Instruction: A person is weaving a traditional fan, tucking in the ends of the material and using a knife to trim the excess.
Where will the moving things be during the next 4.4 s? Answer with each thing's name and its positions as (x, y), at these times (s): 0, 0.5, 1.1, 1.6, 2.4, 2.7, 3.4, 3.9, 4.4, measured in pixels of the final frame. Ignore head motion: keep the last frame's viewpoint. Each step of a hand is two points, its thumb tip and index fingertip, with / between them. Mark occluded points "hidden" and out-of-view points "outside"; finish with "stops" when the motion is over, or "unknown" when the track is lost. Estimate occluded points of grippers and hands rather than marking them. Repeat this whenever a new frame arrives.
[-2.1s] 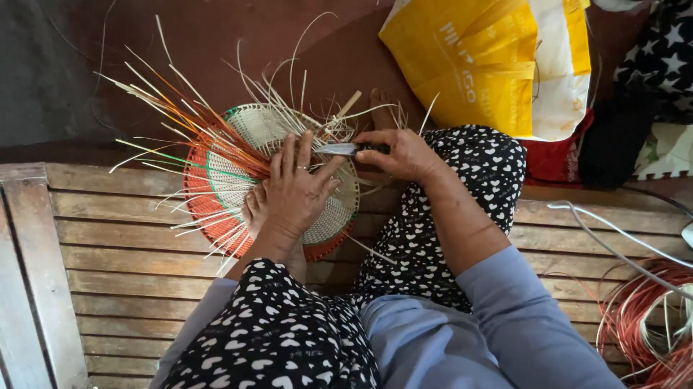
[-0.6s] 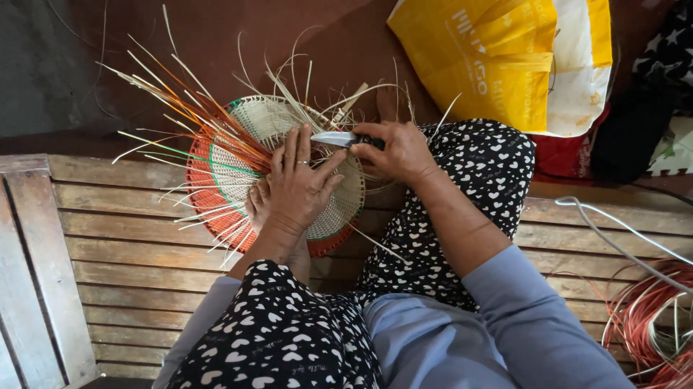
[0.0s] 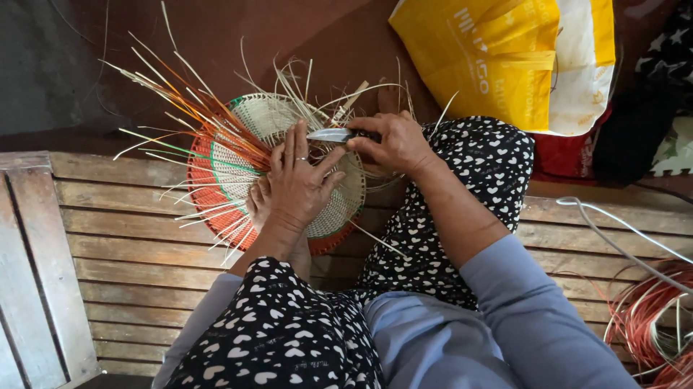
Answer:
folding knife with patterned black handle: (350, 135) (345, 132) (340, 124) (362, 106) (367, 117) (367, 118) (362, 122) (275, 119) (113, 238)
round woven fan: (276, 174) (277, 175) (277, 173) (276, 171) (281, 172) (280, 173) (284, 171) (290, 169) (281, 173)
left hand: (345, 172)/(340, 150) (344, 172)/(338, 148) (342, 172)/(338, 146) (342, 169)/(339, 142) (337, 133)/(336, 124) (322, 102)/(317, 103) (303, 122)/(330, 105) (281, 118)/(288, 112) (242, 212)/(241, 206)
right hand: (350, 147)/(348, 128) (346, 144)/(343, 125) (348, 134)/(342, 120) (378, 109)/(366, 97) (355, 129)/(359, 130) (357, 132)/(358, 129) (357, 145)/(354, 136) (302, 172)/(299, 118) (371, 152)/(355, 139)

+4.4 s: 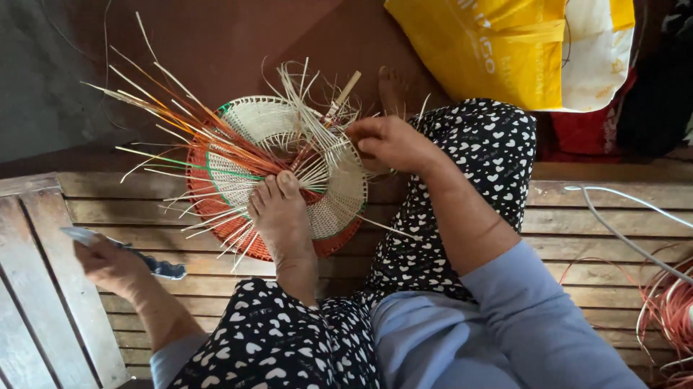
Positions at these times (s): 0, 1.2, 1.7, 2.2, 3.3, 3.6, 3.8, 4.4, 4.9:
folding knife with patterned black handle: (123, 254) (144, 249) stops
left hand: (245, 219)/(243, 212) (333, 134)/(329, 128) (346, 142)/(337, 132) (345, 149)/(336, 144) (332, 124)/(323, 128) (341, 132)/(331, 118) (340, 127)/(331, 115) (335, 133)/(326, 131) (331, 139)/(322, 130)
right hand: (367, 148)/(350, 136) (357, 156)/(352, 145) (362, 125)/(356, 131) (343, 115)/(336, 122) (347, 136)/(348, 122) (344, 117)/(340, 113) (342, 125)/(340, 116) (352, 124)/(349, 125) (350, 126)/(348, 124)

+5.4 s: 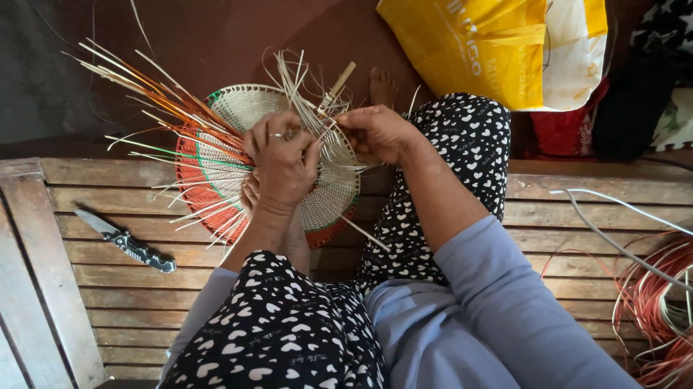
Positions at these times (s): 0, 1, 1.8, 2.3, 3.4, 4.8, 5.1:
cream weaving strand: hidden hidden hidden hidden hidden (291, 117) (305, 138)
left hand: (321, 139)/(310, 145) (329, 134)/(317, 135) (324, 139)/(313, 146) (329, 142)/(311, 150) (320, 146)/(311, 147) (256, 111)/(257, 114) (254, 125)/(255, 108)
right hand: (340, 121)/(338, 122) (339, 118)/(337, 122) (341, 121)/(339, 110) (327, 126)/(334, 124) (332, 119)/(331, 115) (342, 129)/(339, 121) (335, 132)/(336, 120)

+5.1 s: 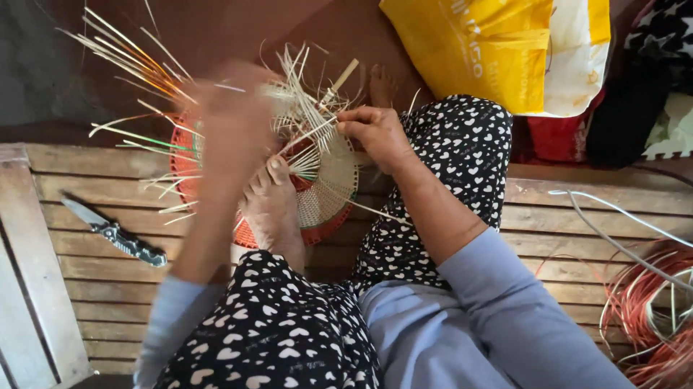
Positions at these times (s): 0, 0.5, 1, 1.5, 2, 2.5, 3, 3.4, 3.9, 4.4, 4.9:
cream weaving strand: (307, 134) (334, 122) (334, 120) (333, 120) (326, 115) (328, 110) (329, 105) (349, 114) (315, 168) (282, 222) (359, 95)
left hand: (257, 117)/(259, 101) (329, 126)/(319, 121) (328, 129)/(319, 128) (327, 129)/(320, 130) (316, 118)/(307, 121) (334, 107)/(320, 107) (326, 117)/(326, 88) (336, 144)/(341, 131) (320, 112)/(315, 94) (318, 136)/(316, 136) (333, 75)/(342, 76)
right hand: (338, 129)/(339, 117) (339, 131)/(339, 118) (344, 117)/(340, 117) (339, 120)/(338, 120) (334, 119)/(333, 118) (331, 117)/(325, 111) (337, 107)/(334, 100) (374, 63)/(374, 58) (347, 119)/(361, 90) (353, 115)/(349, 111) (337, 114)/(338, 115)

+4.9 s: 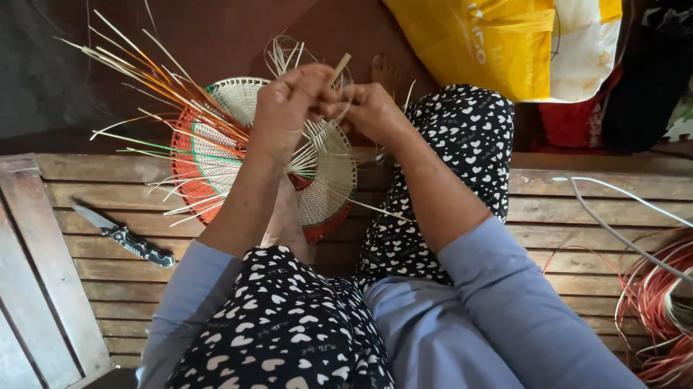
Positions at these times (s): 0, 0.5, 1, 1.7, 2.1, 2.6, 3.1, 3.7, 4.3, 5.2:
cream weaving strand: (349, 92) (355, 51) (394, 39) (382, 79) (360, 76) (379, 52) (304, 227) (309, 233) (319, 232) (315, 124)
left hand: (318, 75)/(329, 74) (321, 132)/(331, 127) (323, 121)/(328, 112) (329, 140)/(330, 120) (330, 140)/(329, 121) (327, 142)/(331, 126) (311, 139)/(309, 136) (310, 147)/(302, 148) (306, 146)/(299, 148) (311, 134)/(302, 134)
right hand: (329, 113)/(331, 113) (344, 86)/(344, 91) (380, 51)/(378, 54) (344, 119)/(337, 107) (332, 111)/(335, 112) (351, 83)/(352, 90) (306, 184)/(290, 191) (338, 111)/(335, 112) (336, 111)/(335, 114) (331, 113)/(331, 113)

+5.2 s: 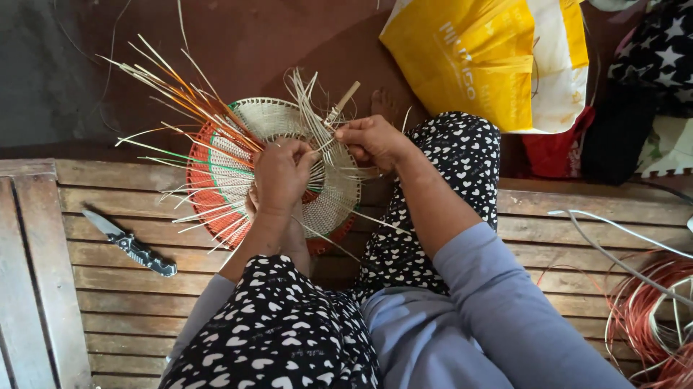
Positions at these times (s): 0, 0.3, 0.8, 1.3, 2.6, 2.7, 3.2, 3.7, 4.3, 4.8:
right hand: (338, 138)/(337, 138) (342, 126)/(343, 132) (342, 130)/(343, 135) (339, 136)/(338, 137) (333, 167)/(325, 142) (333, 170)/(324, 143) (332, 165)/(330, 167) (323, 154)/(318, 146) (319, 155)/(313, 138) (320, 159)/(313, 139)

